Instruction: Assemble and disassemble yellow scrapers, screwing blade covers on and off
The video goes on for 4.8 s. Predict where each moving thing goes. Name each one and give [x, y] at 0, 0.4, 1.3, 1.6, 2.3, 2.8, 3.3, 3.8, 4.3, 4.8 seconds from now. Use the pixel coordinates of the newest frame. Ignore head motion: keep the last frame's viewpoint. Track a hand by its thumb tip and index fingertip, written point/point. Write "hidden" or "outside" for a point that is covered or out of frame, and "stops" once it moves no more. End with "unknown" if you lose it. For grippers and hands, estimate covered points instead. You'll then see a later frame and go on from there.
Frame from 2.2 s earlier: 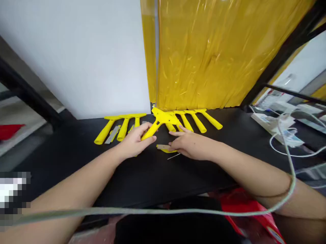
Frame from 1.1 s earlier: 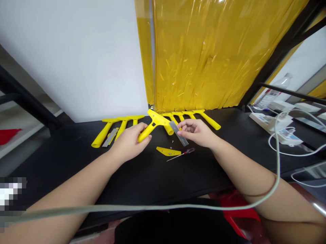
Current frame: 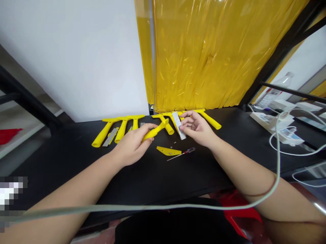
yellow scraper body: [157, 130] [155, 145] [155, 150] [155, 151] [154, 151] [154, 152] [161, 146] [151, 140] stops
metal scraper blade: [179, 125] [178, 129] [179, 133] [179, 138] [176, 142] [175, 141] [171, 140] [161, 134] stops
left hand: [151, 138]/[157, 127] [157, 145]/[163, 136] [157, 149]/[164, 142] [158, 150]/[164, 143] [156, 150]/[164, 143] [157, 151]/[165, 143] [160, 150]/[170, 139] [152, 142]/[159, 133] stops
right hand: [179, 129]/[181, 120] [177, 133]/[179, 126] [177, 138]/[177, 129] [176, 143]/[174, 135] [174, 146]/[174, 139] [171, 147]/[173, 142] [168, 146]/[171, 141] [175, 148]/[169, 148] [174, 152]/[171, 154] [182, 146]/[181, 149]

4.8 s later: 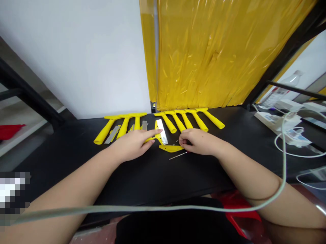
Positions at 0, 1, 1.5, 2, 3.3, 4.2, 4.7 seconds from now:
yellow scraper body: [152, 138] [152, 136] [152, 136] [157, 147] [164, 149] [162, 150] [166, 148]
metal scraper blade: [162, 132] [162, 130] [162, 130] [172, 143] [174, 153] [176, 155] [178, 150]
yellow blade cover plate: [171, 148] [169, 145] [177, 132] [177, 143] [174, 146] stops
left hand: [154, 141]/[160, 131] [154, 139]/[160, 130] [154, 139]/[160, 129] [160, 150]/[171, 141] [162, 152]/[173, 148] [164, 153]/[166, 149] [163, 153]/[173, 149]
right hand: [185, 145]/[184, 148] [181, 146]/[176, 147] [182, 129]/[179, 125] [175, 137]/[176, 129] [170, 139]/[172, 132] [170, 137]/[174, 134] [170, 137]/[174, 133]

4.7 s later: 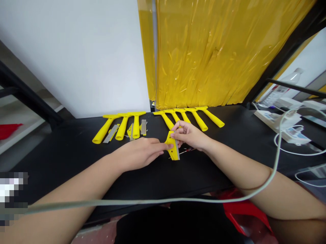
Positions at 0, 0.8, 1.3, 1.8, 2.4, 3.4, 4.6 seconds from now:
yellow scraper body: [165, 146] [163, 142] [159, 133] [159, 136] [161, 142] [158, 132] [163, 131]
metal scraper blade: [177, 148] [176, 143] [170, 133] [171, 136] [177, 143] [168, 133] [171, 128]
yellow blade cover plate: [173, 146] [172, 143] [166, 134] [167, 136] [173, 143] [165, 134] [168, 132]
left hand: [161, 152]/[172, 148] [160, 149]/[170, 145] [156, 142]/[165, 138] [157, 144]/[164, 141] [159, 148]/[170, 146] [155, 140]/[163, 138] [159, 141]/[168, 136]
right hand: [169, 136]/[173, 132] [171, 134]/[171, 127] [179, 148]/[177, 148] [178, 139]/[177, 139] [171, 138]/[179, 128] [176, 140]/[175, 141] [167, 142]/[174, 131]

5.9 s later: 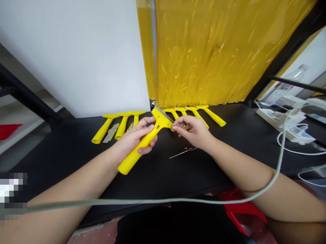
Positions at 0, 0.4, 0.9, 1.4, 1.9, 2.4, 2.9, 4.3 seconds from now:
metal scraper blade: [164, 114] [169, 119] [169, 119] [162, 115] [157, 113] [159, 114] [160, 114] hidden
small red-handled screwdriver: [184, 152] [184, 152] [184, 152] [186, 150] [181, 127] [181, 128] [181, 127] [177, 124]
left hand: [156, 126]/[155, 121] [160, 131]/[160, 127] [159, 137]/[158, 126] [156, 128]/[152, 120] [156, 128]/[150, 119] [158, 129]/[152, 121] [159, 129]/[153, 121] [160, 131]/[152, 125]
right hand: [172, 129]/[173, 128] [170, 133]/[175, 129] [173, 133]/[178, 126] [193, 151]/[191, 146] [185, 133]/[188, 132] [182, 133]/[186, 133] [182, 129]/[186, 132] [178, 125]/[181, 128]

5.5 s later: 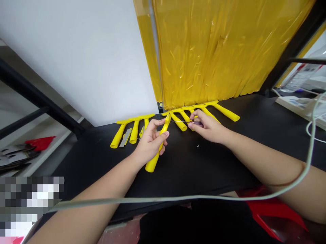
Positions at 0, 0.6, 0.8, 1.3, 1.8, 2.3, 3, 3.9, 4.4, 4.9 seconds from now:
yellow scraper body: [159, 142] [160, 144] [160, 144] [161, 143] [161, 142] [160, 143] [167, 154] [161, 145] stops
metal scraper blade: hidden hidden hidden hidden [169, 113] [170, 118] [182, 125] [174, 120] [171, 119] hidden
small red-handled screwdriver: [187, 122] [190, 122] [190, 122] [190, 123] [191, 128] [197, 140] [194, 127] [193, 118] [189, 122] [189, 122]
tiny silver screw: [198, 146] [198, 146] [198, 146] [198, 146] [198, 146] [191, 140] [181, 132] [169, 125] stops
left hand: [171, 132]/[163, 128] [173, 133]/[163, 128] [173, 132]/[163, 128] [172, 132]/[163, 127] [171, 131]/[162, 123] [171, 131]/[164, 124] [183, 143]/[177, 134] [172, 132]/[166, 125] stops
right hand: [188, 125]/[191, 124] [189, 118]/[195, 127] [189, 117]/[193, 128] [188, 120]/[198, 128] [193, 131]/[190, 132] [200, 146]/[199, 148] [181, 133]/[183, 133] [193, 122]/[194, 116] [189, 126]/[189, 123] [190, 126]/[189, 123]

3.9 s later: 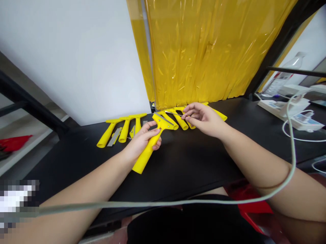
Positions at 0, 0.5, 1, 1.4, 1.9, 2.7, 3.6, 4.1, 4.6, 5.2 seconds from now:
yellow scraper body: [151, 144] [152, 143] [152, 144] [154, 145] [153, 144] [151, 142] [150, 141] [150, 139] [150, 137] [139, 134]
metal scraper blade: [165, 119] [162, 117] hidden hidden hidden hidden [159, 113] [161, 113] [161, 110] [142, 111]
small red-handled screwdriver: [183, 117] [180, 120] [179, 120] [180, 122] [179, 124] [179, 124] [181, 122] [181, 123] [180, 125] [182, 122]
left hand: [163, 130]/[157, 123] [163, 130]/[156, 123] [165, 130]/[156, 124] [164, 132]/[158, 126] [163, 132]/[158, 125] [161, 131]/[155, 125] [161, 133]/[156, 128] [161, 135]/[155, 131] [162, 133]/[156, 128] [142, 120]/[135, 117]
right hand: [183, 120]/[185, 114] [180, 124]/[180, 122] [181, 124]/[179, 121] [181, 118]/[182, 122] [179, 122]/[180, 130] [177, 129]/[182, 126] [180, 126]/[185, 123] [181, 121]/[185, 129] [180, 122]/[188, 132] [182, 122]/[179, 125]

